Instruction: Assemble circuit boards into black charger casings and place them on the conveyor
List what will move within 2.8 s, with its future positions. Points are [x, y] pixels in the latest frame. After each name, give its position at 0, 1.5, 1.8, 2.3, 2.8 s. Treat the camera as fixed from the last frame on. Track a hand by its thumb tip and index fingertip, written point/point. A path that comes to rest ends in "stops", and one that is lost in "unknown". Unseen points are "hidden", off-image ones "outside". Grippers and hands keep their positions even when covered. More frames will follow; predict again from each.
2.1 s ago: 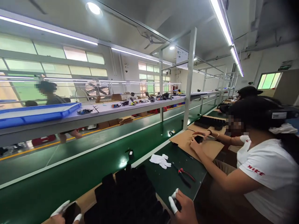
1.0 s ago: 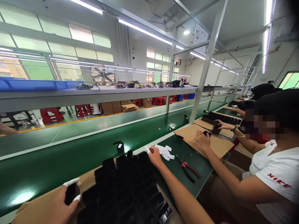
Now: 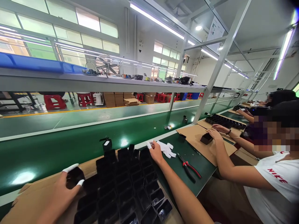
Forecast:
black charger casing: [74, 177] [75, 179] [75, 179] [73, 180] [100, 155]
green circuit board with black plug cap: [169, 127] [156, 132] [154, 134] [147, 123] [141, 127]
left hand: [80, 179]/[75, 170] [78, 182]/[76, 169] [78, 183]/[76, 168] [78, 182]/[72, 169] [102, 168]/[95, 143]
right hand: [146, 143]/[147, 146] [155, 133]/[158, 131] [155, 134]/[156, 132] [147, 122]/[148, 125] [149, 128]/[137, 123]

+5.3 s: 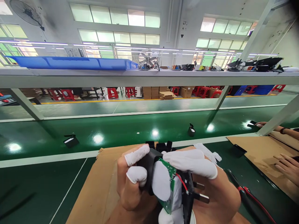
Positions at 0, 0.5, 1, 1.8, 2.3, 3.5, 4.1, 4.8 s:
black charger casing: hidden [150, 168] [150, 158] [170, 148] [155, 176] outside outside outside
green circuit board with black plug cap: [169, 185] [166, 174] [152, 136] [173, 131] [158, 150] outside outside outside
right hand: outside/[174, 166] [150, 198]/[165, 153] [161, 177]/[166, 143] [179, 139]/[176, 130] [166, 174]/[167, 160] [193, 199]/[192, 183] [194, 187]/[192, 179] unknown

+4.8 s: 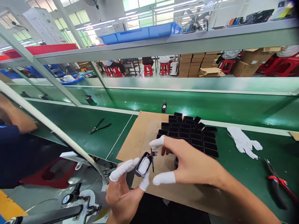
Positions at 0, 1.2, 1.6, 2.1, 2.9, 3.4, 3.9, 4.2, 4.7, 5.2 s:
black charger casing: [143, 166] [137, 200] [146, 186] [142, 180] [127, 194] [150, 210] [157, 215] [153, 212] [149, 211] [150, 211]
green circuit board with black plug cap: [147, 164] [141, 204] [152, 192] [156, 174] [143, 187] outside outside [159, 223] [155, 222] [155, 221]
left hand: [144, 175]/[130, 164] [135, 200]/[137, 196] [143, 184]/[147, 182] [154, 185]/[150, 175] [144, 202]/[134, 188] [161, 208]/[157, 198] [171, 218]/[167, 204] [170, 219]/[164, 202] outside/[162, 203] [168, 223]/[161, 203]
right hand: [155, 183]/[152, 150] [143, 215]/[134, 202] [159, 197]/[156, 186] [154, 174]/[158, 166] [137, 207]/[153, 166] outside/[188, 203] outside/[191, 211] outside/[178, 205] outside/[170, 203] outside/[166, 202]

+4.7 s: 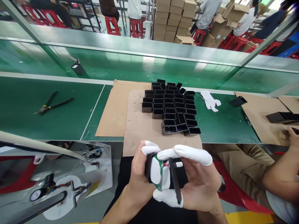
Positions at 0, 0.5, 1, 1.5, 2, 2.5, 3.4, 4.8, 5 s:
black charger casing: [150, 168] [150, 167] [150, 165] [149, 164] [150, 164] [147, 166] [152, 153] [149, 149] [149, 147]
green circuit board with black plug cap: [161, 172] [161, 172] [159, 169] [156, 168] [155, 168] [149, 153] [154, 138] [149, 133] [149, 130]
left hand: [173, 175]/[161, 157] [168, 170]/[160, 158] [161, 163]/[158, 158] [160, 163]/[157, 158] [161, 165]/[158, 161] [154, 162]/[153, 150] [152, 162]/[144, 150] [139, 145]/[143, 139] [139, 145]/[142, 139]
right hand: [155, 198]/[179, 151] [155, 194]/[175, 151] [155, 187]/[168, 148] [155, 182]/[162, 146] [154, 176]/[157, 145] [156, 180]/[169, 135] [158, 145]/[160, 131] [153, 142]/[155, 131] [154, 140]/[155, 131]

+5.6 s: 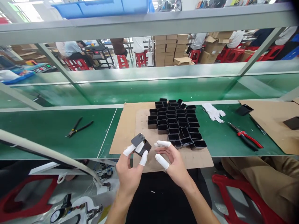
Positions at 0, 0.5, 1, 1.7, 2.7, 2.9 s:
black charger casing: [143, 147] [136, 139] [135, 138] [133, 137] [127, 147] [128, 148]
green circuit board with black plug cap: [138, 142] [134, 134] [132, 134] [131, 132] [127, 135] [128, 136]
left hand: [144, 153]/[137, 146] [136, 144]/[136, 141] [136, 142]/[135, 141] [133, 142]/[131, 138] [121, 154]/[122, 142] [122, 155]/[126, 144]
right hand: [156, 157]/[158, 145] [164, 165]/[163, 160] [188, 167]/[186, 162] [216, 157]/[214, 155] [213, 139]/[214, 138] [212, 139]/[213, 138]

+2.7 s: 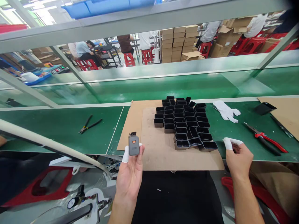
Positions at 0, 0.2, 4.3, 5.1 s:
black charger casing: [134, 146] [134, 146] [128, 130] [131, 128]
green circuit board with black plug cap: [133, 134] [135, 134] [126, 124] [127, 120]
left hand: [127, 152]/[129, 140] [129, 153]/[133, 143] [130, 137]/[127, 138] [128, 134]/[126, 131]
right hand: [224, 140]/[225, 139] [223, 140]/[225, 139] [222, 144]/[218, 141] [222, 141]/[218, 139]

